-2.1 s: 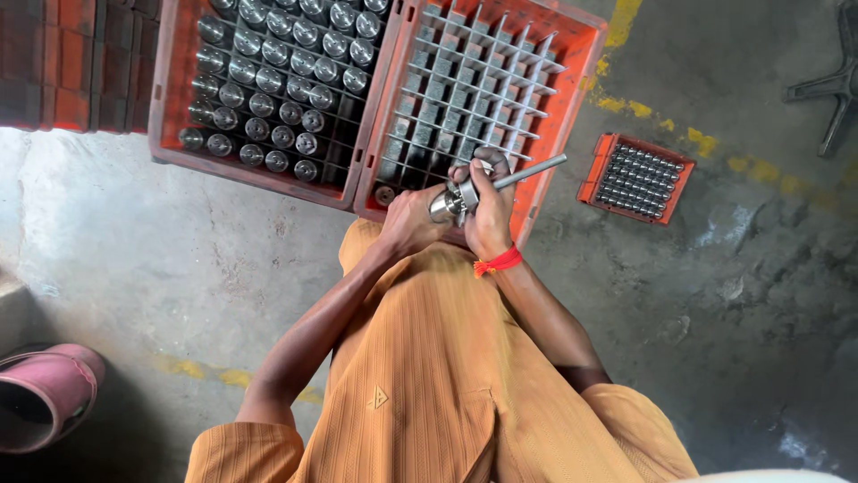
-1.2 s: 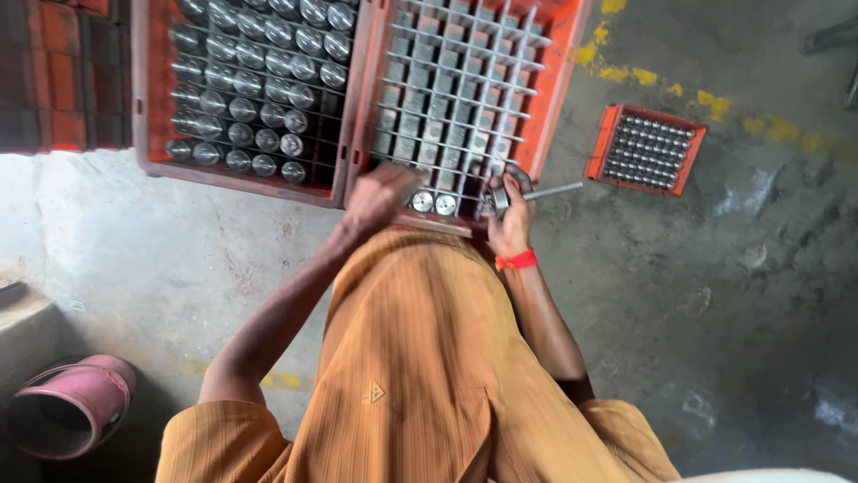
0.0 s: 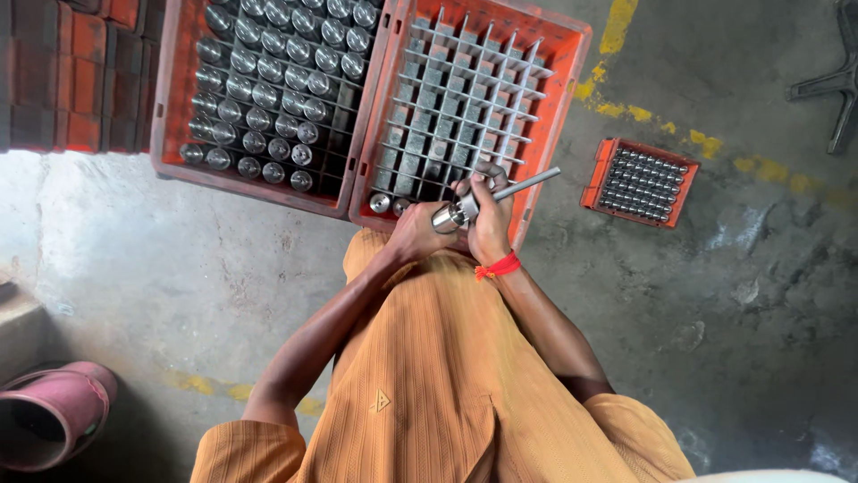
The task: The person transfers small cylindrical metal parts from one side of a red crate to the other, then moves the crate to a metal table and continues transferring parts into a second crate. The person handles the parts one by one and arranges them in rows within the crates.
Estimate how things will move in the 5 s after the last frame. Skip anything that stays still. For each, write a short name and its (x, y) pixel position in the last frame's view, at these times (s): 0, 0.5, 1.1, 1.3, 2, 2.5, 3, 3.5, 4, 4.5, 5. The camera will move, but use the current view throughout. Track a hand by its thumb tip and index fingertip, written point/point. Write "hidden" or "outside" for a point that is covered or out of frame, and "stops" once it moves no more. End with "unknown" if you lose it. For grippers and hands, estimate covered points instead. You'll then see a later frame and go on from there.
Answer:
metal pin gauge with rod handle: (485, 200) (526, 205) (524, 224) (508, 214) (490, 194) (495, 219) (513, 218) (554, 222) (522, 224) (490, 214) (468, 204)
steel cylinder: (446, 219) (463, 224) (472, 227) stops
steel cylinder: (354, 66) (354, 66) (354, 66) (354, 66) (437, 203) (464, 229) (482, 231) (493, 233) stops
steel cylinder: (359, 40) (359, 40) (359, 40) (359, 40) (359, 40) (359, 40) (359, 40) (359, 40) (359, 40) (367, 115) (440, 221)
left hand: (456, 236)/(446, 222) (463, 241)/(461, 213) (361, 91)/(354, 69) (376, 72)/(357, 39) (449, 211)/(440, 187) (468, 248)/(460, 231) (486, 255)/(483, 227) (458, 229)/(486, 219) (381, 49)/(363, 10) (395, 127)/(393, 122) (450, 239)/(440, 223)
right hand: (472, 177)/(475, 171) (517, 184)/(520, 175) (517, 202)/(522, 194) (502, 192)/(505, 186) (478, 173)/(481, 167) (483, 195)/(484, 189) (503, 199)/(503, 191) (556, 199)/(557, 192) (524, 204)/(508, 208) (486, 193)/(483, 189) (450, 184)/(451, 175)

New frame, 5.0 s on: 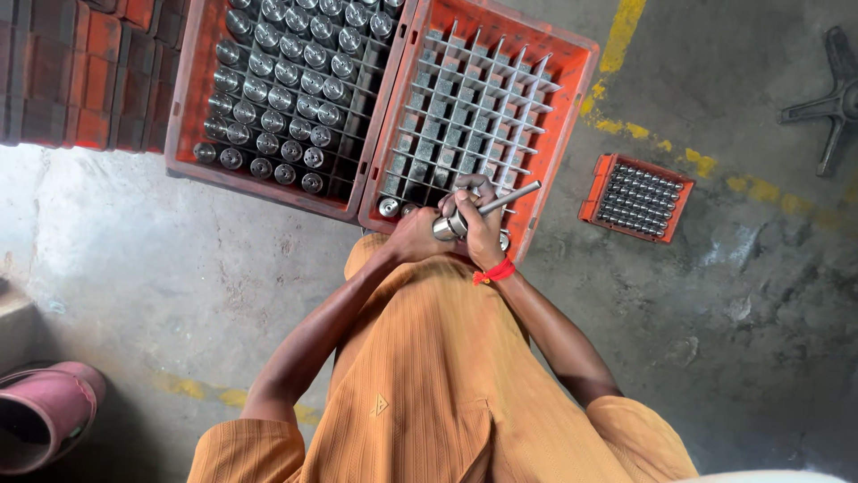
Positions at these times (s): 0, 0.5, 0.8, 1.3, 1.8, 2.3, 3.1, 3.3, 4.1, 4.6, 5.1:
metal pin gauge with rod handle: (475, 212) (531, 206) (571, 208) (571, 143) (592, 174) (519, 246) (482, 203) (480, 206) (529, 231) (514, 270) (500, 196)
steel cylinder: (446, 228) (392, 187) stops
steel cylinder: (382, 24) (382, 24) (382, 24) (382, 24) (382, 24) (388, 22) (448, 224) (450, 232) (419, 193) stops
steel cylinder: outside outside outside outside outside outside outside outside outside outside (443, 203)
left hand: (455, 247)/(445, 230) (385, 207)/(395, 179) (312, 173)/(307, 154) (193, 104)/(178, 117) (314, 58)/(298, 37) (403, 33)/(387, 1) (456, 240)/(449, 224) (459, 253)/(452, 235) (389, 42)/(382, 13) (401, 6)/outside (453, 211)/(442, 189)
right hand: (458, 192)/(458, 184) (528, 184)/(528, 177) (572, 180)/(559, 177) (540, 129)/(552, 132) (631, 147)/(606, 140) (521, 226)/(506, 230) (468, 181)/(470, 174) (464, 191)/(464, 182) (547, 210)/(532, 213) (518, 249)/(506, 248) (487, 176)/(488, 170)

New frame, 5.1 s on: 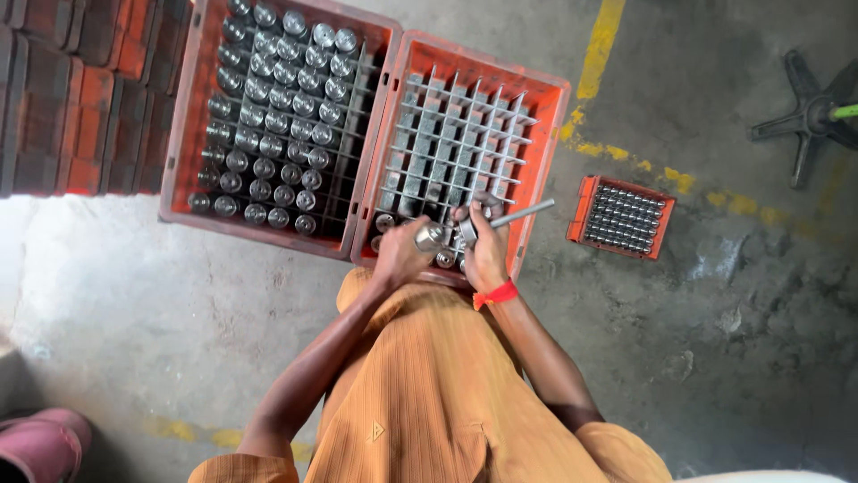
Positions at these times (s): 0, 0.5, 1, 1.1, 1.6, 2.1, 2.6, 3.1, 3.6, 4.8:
metal pin gauge with rod handle: (485, 225) (487, 227) (520, 245) (511, 244) (486, 254) (496, 227) (518, 228) (520, 247) (482, 246) (527, 244)
steel cylinder: (430, 236) (439, 256) (426, 234) stops
steel cylinder: (306, 200) (306, 200) (306, 200) (306, 200) (288, 188) (454, 246) (449, 254) (448, 237) stops
steel cylinder: (304, 224) (304, 224) (304, 224) (304, 224) (304, 224) (304, 224) (304, 224) (304, 224) (292, 220) (458, 254)
left hand: (441, 241)/(429, 220) (448, 269)/(438, 242) (340, 210)/(333, 202) (313, 207)/(297, 184) (307, 198)/(290, 176) (455, 254)/(450, 234) (455, 265)/(447, 235) (359, 225)/(358, 212) (312, 223)/(293, 211) (454, 270)/(459, 237)
right hand: (472, 207)/(472, 201) (477, 210)/(476, 205) (533, 221)/(517, 221) (518, 218)/(504, 224) (485, 230)/(472, 235) (484, 207)/(485, 202) (503, 210)/(504, 203) (534, 222)/(519, 223) (480, 226)/(466, 233) (519, 222)/(520, 215)

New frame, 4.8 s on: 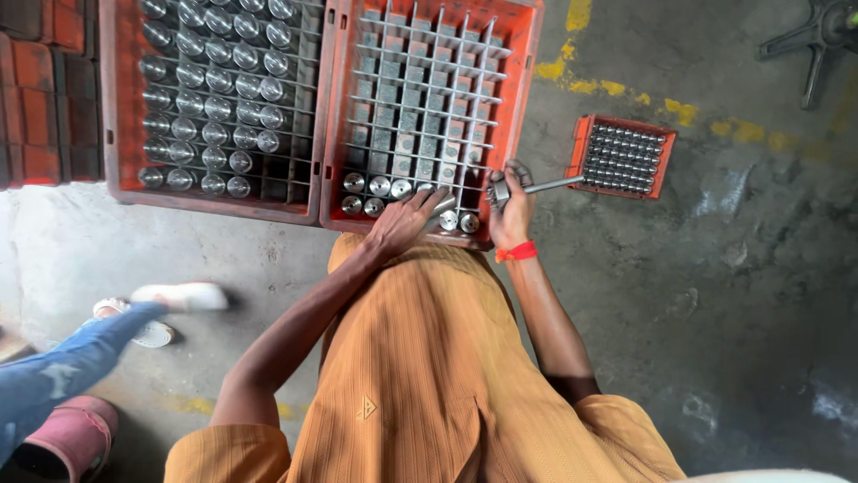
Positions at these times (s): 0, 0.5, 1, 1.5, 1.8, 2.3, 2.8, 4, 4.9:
metal pin gauge with rod handle: (515, 190) (510, 203) (472, 206) (449, 179) (456, 192) (525, 187) (497, 198) (446, 190) (477, 188)
steel cylinder: (441, 207) (453, 194) stops
steel cylinder: (268, 141) (268, 141) (251, 145) (413, 205) (430, 212) (471, 198) hidden (478, 199) (478, 199)
steel cylinder: (271, 117) (271, 117) (271, 117) (271, 117) (271, 117) (271, 117) (271, 117) (412, 215) (359, 156)
left hand: (441, 226)/(443, 190) (325, 166)/(324, 155) (280, 148)/(257, 133) (419, 213)/(413, 196) (442, 232)/(434, 211) (442, 215)/(479, 193) (295, 128)/(272, 100) (428, 237)/(422, 211) (310, 93)/(284, 66)
right hand: (505, 167)/(506, 160) (528, 178)/(512, 181) (468, 182)/(456, 187) (436, 158)/(438, 152) (441, 173)/(443, 164) (522, 165)/(523, 159) (500, 172)/(485, 180) (432, 173)/(432, 165) (478, 165)/(464, 175)

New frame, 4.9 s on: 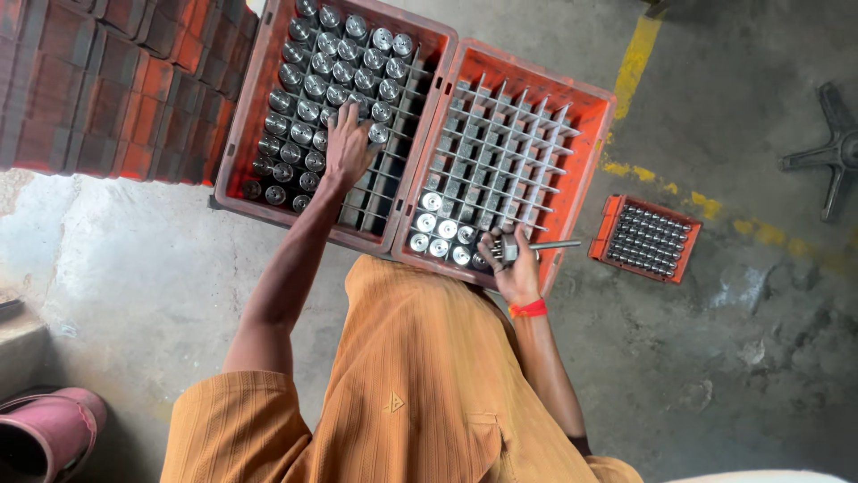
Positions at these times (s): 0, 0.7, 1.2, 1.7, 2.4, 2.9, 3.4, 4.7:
metal pin gauge with rod handle: (521, 247) (501, 225) (523, 227) (541, 251) (510, 252) (494, 233) (549, 229) (509, 227)
steel cylinder: (378, 133) (459, 240) (451, 235) (437, 183) stops
steel cylinder: (382, 111) (382, 111) (382, 111) (382, 111) (386, 144) (464, 244) (442, 161) (443, 162)
steel cylinder: (390, 90) (390, 90) (390, 90) (390, 90) (390, 90) (390, 90) (390, 90) (458, 231)
left hand: (388, 142)/(372, 116) (460, 248)/(456, 234) (462, 249)/(449, 216) (400, 150)/(411, 136) (421, 160)/(413, 156) (469, 258)/(464, 243) (435, 174)/(445, 144) (464, 241)/(457, 221)
right hand: (525, 227)/(511, 234) (491, 207)/(493, 204) (515, 208)/(516, 202) (545, 228)/(537, 223) (506, 236)/(501, 232) (484, 210)/(485, 205) (544, 209)/(547, 204) (499, 209)/(501, 204)

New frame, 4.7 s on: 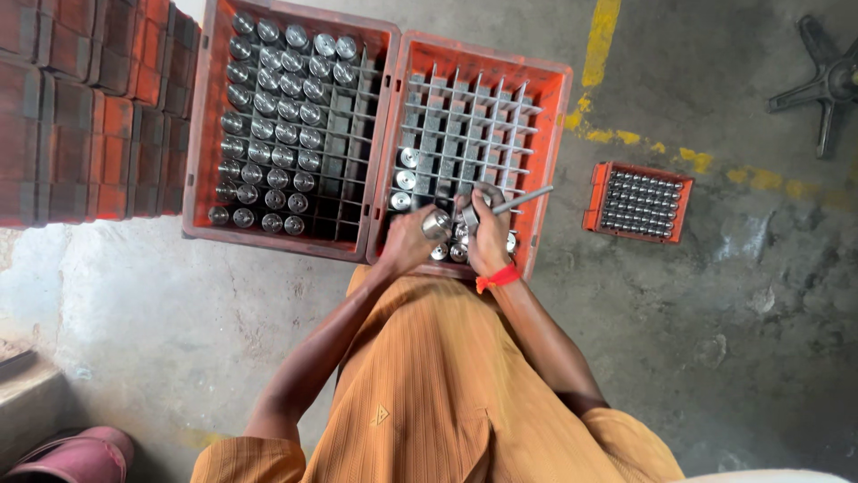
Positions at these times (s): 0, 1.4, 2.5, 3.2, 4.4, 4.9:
metal pin gauge with rod handle: (488, 212) (507, 244) (472, 224) (532, 245) (477, 220) (535, 214)
steel cylinder: (436, 224) (413, 135) stops
steel cylinder: (343, 74) (349, 72) (448, 246) (416, 114) stops
steel cylinder: (346, 47) (346, 47) (346, 47) (346, 47) (443, 241) (427, 169)
left hand: (445, 233)/(436, 213) (365, 78)/(344, 54) (458, 265)/(448, 250) (384, 93)/(395, 78) (449, 255)/(444, 238) (440, 178)/(426, 153)
right hand: (474, 196)/(476, 190) (508, 223)/(493, 230) (457, 208)/(456, 200) (535, 222)/(526, 218) (465, 202)/(465, 198) (524, 190)/(526, 182)

